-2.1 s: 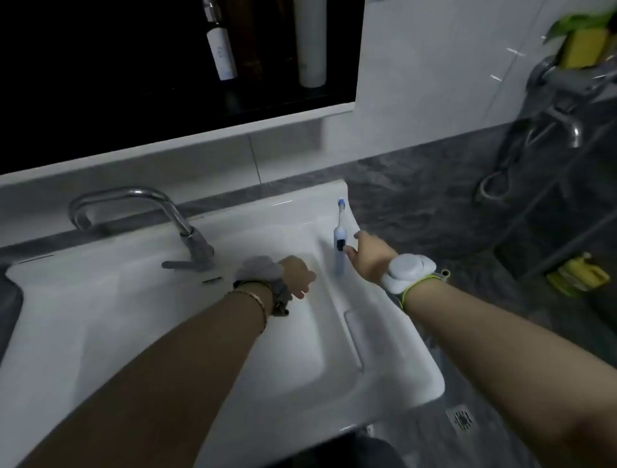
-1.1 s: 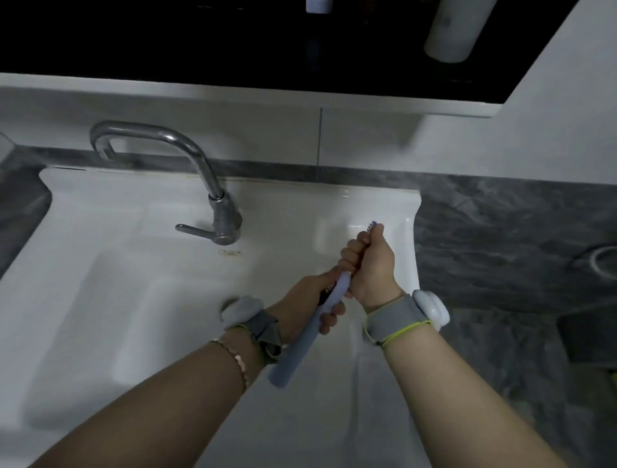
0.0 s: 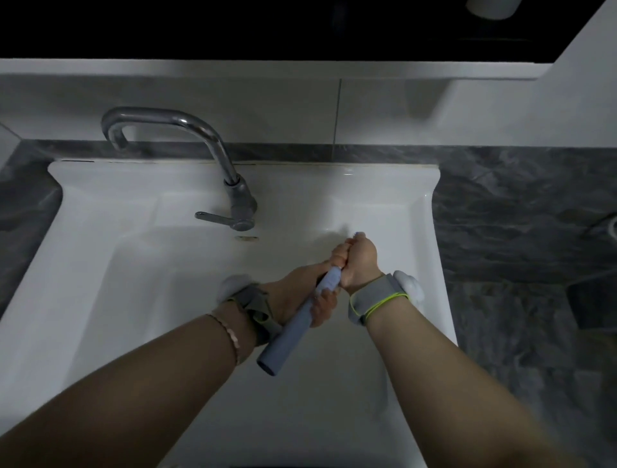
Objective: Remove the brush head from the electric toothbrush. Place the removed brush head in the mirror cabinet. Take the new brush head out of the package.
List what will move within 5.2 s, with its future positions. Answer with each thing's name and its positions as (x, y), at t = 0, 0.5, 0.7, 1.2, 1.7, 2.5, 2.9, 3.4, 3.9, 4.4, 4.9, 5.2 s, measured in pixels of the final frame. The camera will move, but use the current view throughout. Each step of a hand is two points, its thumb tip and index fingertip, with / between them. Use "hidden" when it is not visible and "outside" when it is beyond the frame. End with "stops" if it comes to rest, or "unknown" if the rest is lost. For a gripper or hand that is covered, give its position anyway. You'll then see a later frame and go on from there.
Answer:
light blue electric toothbrush handle: (300, 322) (295, 343) (303, 332) (279, 389) (376, 245) (404, 258) (400, 263) stops
white brush head with blue bristles: (355, 243) (355, 264) (356, 272) (380, 257) (402, 243) (427, 261) (426, 207) outside outside outside stops
translucent plastic brush head package: (411, 377) (411, 377) (411, 377) (411, 377) (411, 377) (411, 377) (411, 377) (411, 377) (411, 377) (411, 377) (402, 364) (353, 329)
left hand: (346, 285)/(346, 307) (336, 274)/(330, 306) (343, 284)/(342, 311) (340, 289)/(340, 315) (387, 228)/(387, 214) (413, 254)/(407, 239) (387, 270)/(374, 236) (251, 138)/(246, 154) (208, 145)/(200, 164) (302, 276)/(301, 291) (338, 343)/(346, 354) (353, 301)/(342, 292)
right hand: (353, 238)/(353, 248) (359, 254)/(359, 263) (366, 254)/(363, 260) (373, 252)/(372, 251) (403, 238)/(395, 250) (428, 244)/(423, 247) (428, 211)/(421, 206) outside outside (370, 308)/(365, 320) (383, 388)/(404, 369) (332, 347)/(362, 276)

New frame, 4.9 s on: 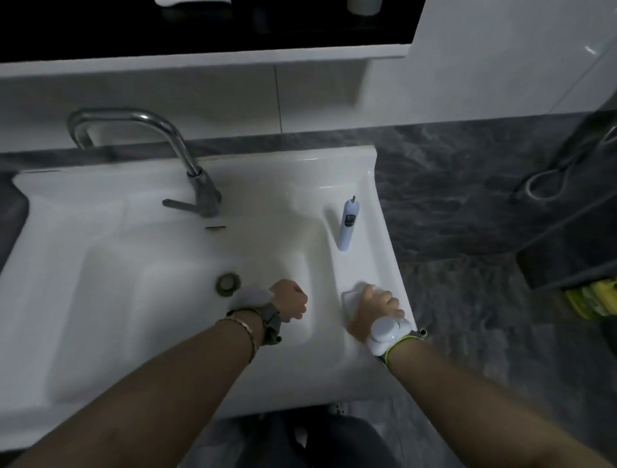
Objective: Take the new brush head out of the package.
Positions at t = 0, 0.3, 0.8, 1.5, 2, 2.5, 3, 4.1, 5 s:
translucent plastic brush head package: (359, 309) (310, 278) (255, 250) (335, 266) (360, 274) (277, 271) (270, 291) (278, 265) (266, 269)
left hand: (302, 298)/(308, 302) (308, 256)/(301, 254) (224, 244)/(235, 251) (259, 262)/(264, 265) (332, 251)/(347, 268) (263, 236)/(283, 250) (271, 246)/(282, 250) (267, 234)/(284, 246) (259, 248)/(260, 248)
right hand: (347, 334)/(363, 316) (295, 298)/(316, 239) (281, 240)/(275, 251) (351, 239)/(346, 245) (359, 251)/(365, 252) (279, 257)/(273, 264) (272, 267)/(266, 271) (293, 264)/(299, 274) (274, 265)/(273, 270)

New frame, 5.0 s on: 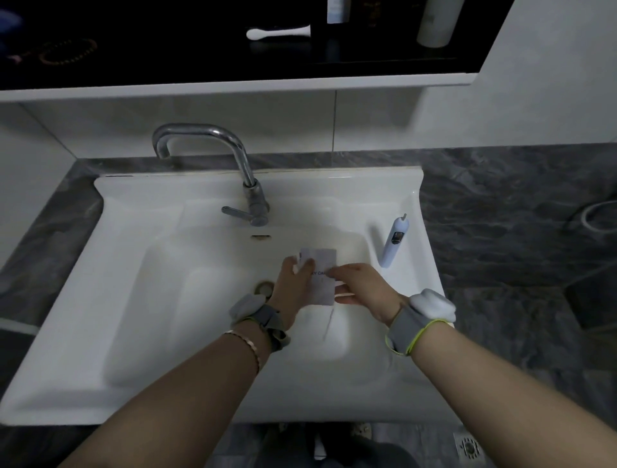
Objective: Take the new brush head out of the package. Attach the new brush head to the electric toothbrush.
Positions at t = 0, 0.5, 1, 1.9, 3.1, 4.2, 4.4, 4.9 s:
light blue electric toothbrush handle: (393, 241) (393, 241) (393, 241) (393, 241) (393, 241) (393, 241) (396, 237) (361, 259)
white brush head with dark striped bristles: hidden (327, 274) (329, 267) (354, 263) (376, 275) (342, 253) (340, 241) (294, 214)
translucent plastic brush head package: (317, 278) (328, 281) (332, 282) (327, 270) (347, 297) (415, 341) stops
left hand: (309, 257)/(308, 258) (312, 256)/(328, 268) (324, 267)/(329, 279) (309, 248)/(329, 259) (344, 278)/(354, 288) (340, 239)/(345, 240) (337, 230)/(341, 230) (292, 206)/(295, 208)
right hand: (324, 274)/(323, 279) (344, 261)/(343, 265) (338, 255)/(350, 277) (336, 263)/(354, 278) (354, 279)/(369, 288) (389, 256)/(407, 251) (379, 235)/(394, 221) (333, 242)/(342, 243)

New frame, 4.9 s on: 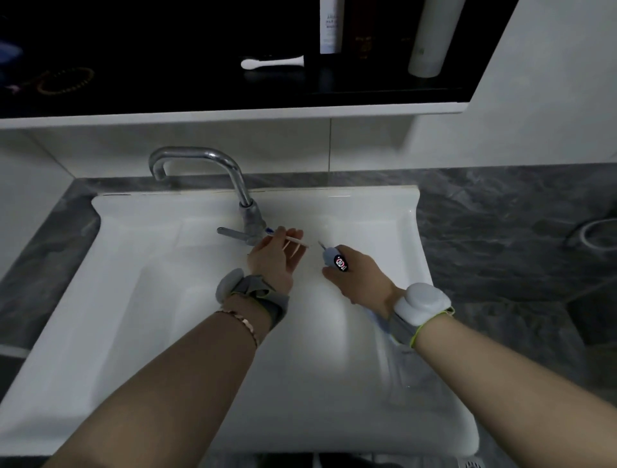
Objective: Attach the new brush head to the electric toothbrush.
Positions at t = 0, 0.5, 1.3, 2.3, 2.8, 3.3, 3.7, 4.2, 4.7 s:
light blue electric toothbrush handle: (355, 285) (349, 296) (366, 305) (374, 315) (365, 314) (341, 313) (327, 306) (328, 313) (337, 320)
white brush head with dark striped bristles: (288, 237) (291, 243) (317, 296) (319, 320) (320, 314) (285, 257) (290, 261) (291, 275) (289, 270)
left hand: (286, 229)/(289, 232) (287, 232)/(288, 235) (323, 290)/(317, 295) (323, 318)/(318, 330) (326, 312)/(320, 322) (268, 228)/(277, 245) (267, 228)/(274, 244) (265, 247)/(278, 259) (273, 241)/(278, 255)
right hand: (327, 266)/(336, 268) (323, 281)/(331, 282) (348, 309)/(352, 306) (336, 325)/(366, 320) (333, 321)/(360, 322) (306, 295)/(316, 300) (323, 303)/(327, 308) (329, 315)/(325, 314) (312, 330)/(322, 320)

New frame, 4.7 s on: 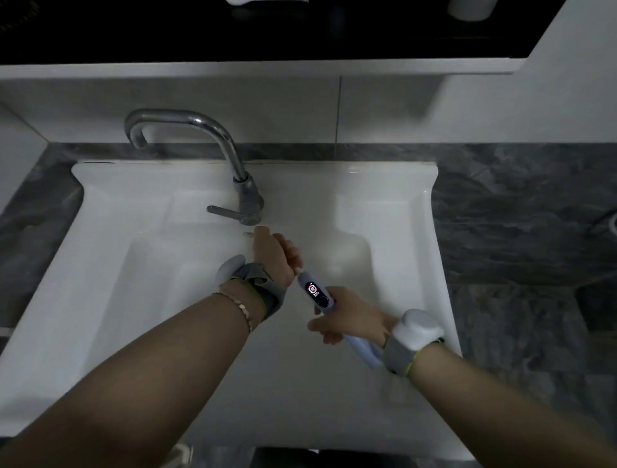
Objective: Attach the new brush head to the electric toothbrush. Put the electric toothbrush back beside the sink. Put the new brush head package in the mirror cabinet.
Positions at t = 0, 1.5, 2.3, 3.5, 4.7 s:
light blue electric toothbrush handle: (337, 317) (369, 320) (402, 234) (405, 269) (405, 269)
white brush head with dark striped bristles: (286, 258) (313, 311) (390, 168) (424, 224) hidden
translucent plastic brush head package: (416, 385) (416, 385) (416, 385) (416, 385) (30, 146)
left hand: (269, 225)/(273, 243) (321, 303)/(300, 314) (339, 291)/(339, 283) (387, 325)/(375, 307) (155, 103)/(166, 124)
right hand: (309, 325)/(320, 317) (379, 335)/(390, 338) (389, 246)/(393, 241) (444, 309)/(432, 283) (267, 133)/(269, 140)

